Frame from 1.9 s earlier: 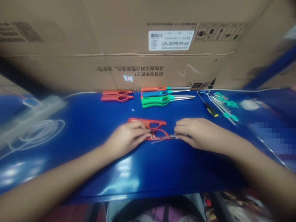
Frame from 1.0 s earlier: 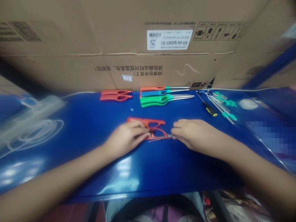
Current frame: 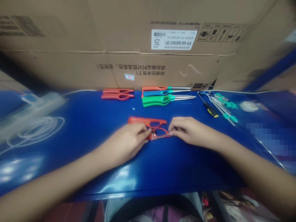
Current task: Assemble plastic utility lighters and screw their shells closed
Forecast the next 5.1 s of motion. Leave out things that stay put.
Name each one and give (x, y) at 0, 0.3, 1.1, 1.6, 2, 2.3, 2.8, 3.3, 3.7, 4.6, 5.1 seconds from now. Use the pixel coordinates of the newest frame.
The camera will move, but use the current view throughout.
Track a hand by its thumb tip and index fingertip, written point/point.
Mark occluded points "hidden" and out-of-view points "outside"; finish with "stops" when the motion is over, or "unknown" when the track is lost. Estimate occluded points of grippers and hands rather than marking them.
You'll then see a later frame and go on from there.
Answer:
left hand: (148, 140)/(152, 132) (149, 139)/(155, 131) (152, 143)/(158, 138) (150, 143)/(157, 139) (149, 143)/(160, 140) (149, 143)/(159, 141) (150, 143)/(160, 141) (150, 142)/(158, 136) (150, 142)/(155, 135) (148, 140)/(156, 135) (148, 140)/(159, 138)
right hand: (170, 132)/(171, 134) (171, 132)/(173, 135) (165, 134)/(165, 138) (167, 141)/(165, 142) (175, 138)/(178, 141) (168, 142)/(166, 142) (169, 140)/(167, 140) (172, 143)/(173, 142) (172, 138)/(177, 139) (197, 104)/(199, 103) (225, 109)/(225, 105)

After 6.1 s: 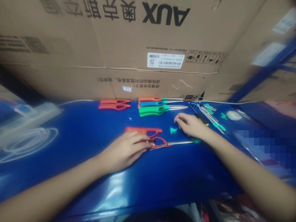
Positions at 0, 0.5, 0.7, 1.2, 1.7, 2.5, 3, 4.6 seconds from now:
green plastic trigger: (173, 130) (168, 130) (161, 140) (158, 141) (156, 143) (155, 144) stops
left hand: (145, 149)/(154, 147) (145, 149)/(153, 145) (146, 151)/(152, 144) (147, 149)/(153, 141) (148, 149)/(153, 142) (150, 150)/(152, 145) (150, 150)/(153, 142) (150, 151)/(155, 140)
right hand: (177, 122)/(175, 123) (174, 133)/(175, 134) (169, 140)/(170, 143) (166, 143)/(166, 144) (163, 144)/(163, 148) (163, 146)/(162, 150) (164, 147)/(161, 148) (168, 167)/(153, 145)

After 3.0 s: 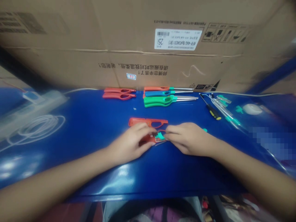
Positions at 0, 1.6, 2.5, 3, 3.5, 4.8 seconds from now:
small clear gas cartridge: hidden hidden hidden (229, 97) (161, 135) (155, 133)
left hand: (154, 142)/(158, 134) (154, 143)/(160, 132) (153, 143)/(160, 136) (153, 142)/(162, 134) (157, 145)/(162, 128) (153, 139)/(156, 136)
right hand: (170, 139)/(166, 140) (172, 159)/(158, 136) (220, 102)/(222, 105) (218, 98)/(227, 102) (166, 137)/(163, 135) (169, 136)/(166, 137)

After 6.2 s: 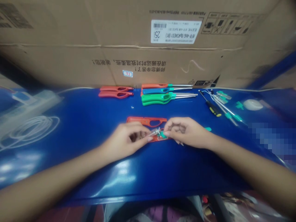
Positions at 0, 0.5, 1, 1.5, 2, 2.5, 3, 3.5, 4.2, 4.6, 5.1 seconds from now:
right hand: (164, 135)/(166, 134) (163, 133)/(163, 133) (164, 132)/(162, 129) (164, 134)/(162, 131) (163, 134)/(164, 133) (163, 134)/(165, 134) (164, 133)/(165, 134) (163, 134)/(165, 134) (163, 135)/(165, 135) stops

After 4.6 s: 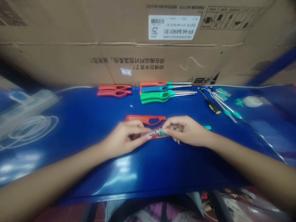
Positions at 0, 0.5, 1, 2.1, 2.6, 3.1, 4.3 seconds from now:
right hand: (162, 132)/(163, 133) (162, 132)/(163, 134) (162, 132)/(163, 135) (163, 131)/(164, 133) (162, 131)/(163, 134) (162, 130)/(165, 129) (160, 126)/(166, 131)

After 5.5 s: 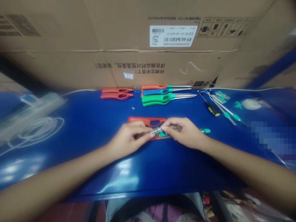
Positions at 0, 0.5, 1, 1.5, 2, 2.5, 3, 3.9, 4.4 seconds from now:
small clear gas cartridge: (154, 131) (149, 137) (149, 135) stops
left hand: (153, 136)/(157, 132) (145, 142)/(149, 139) (146, 140)/(151, 135) (146, 137)/(149, 136) (146, 137)/(149, 137) (147, 137)/(151, 137) (150, 138)/(152, 137) (147, 137)/(152, 136) (147, 137)/(152, 136)
right hand: (161, 129)/(163, 133) (167, 138)/(168, 136) (169, 139)/(171, 138) (167, 144)/(156, 134) (168, 146)/(153, 136) (168, 149)/(156, 138) (170, 151)/(156, 137) (170, 137)/(166, 137) (168, 138)/(167, 138)

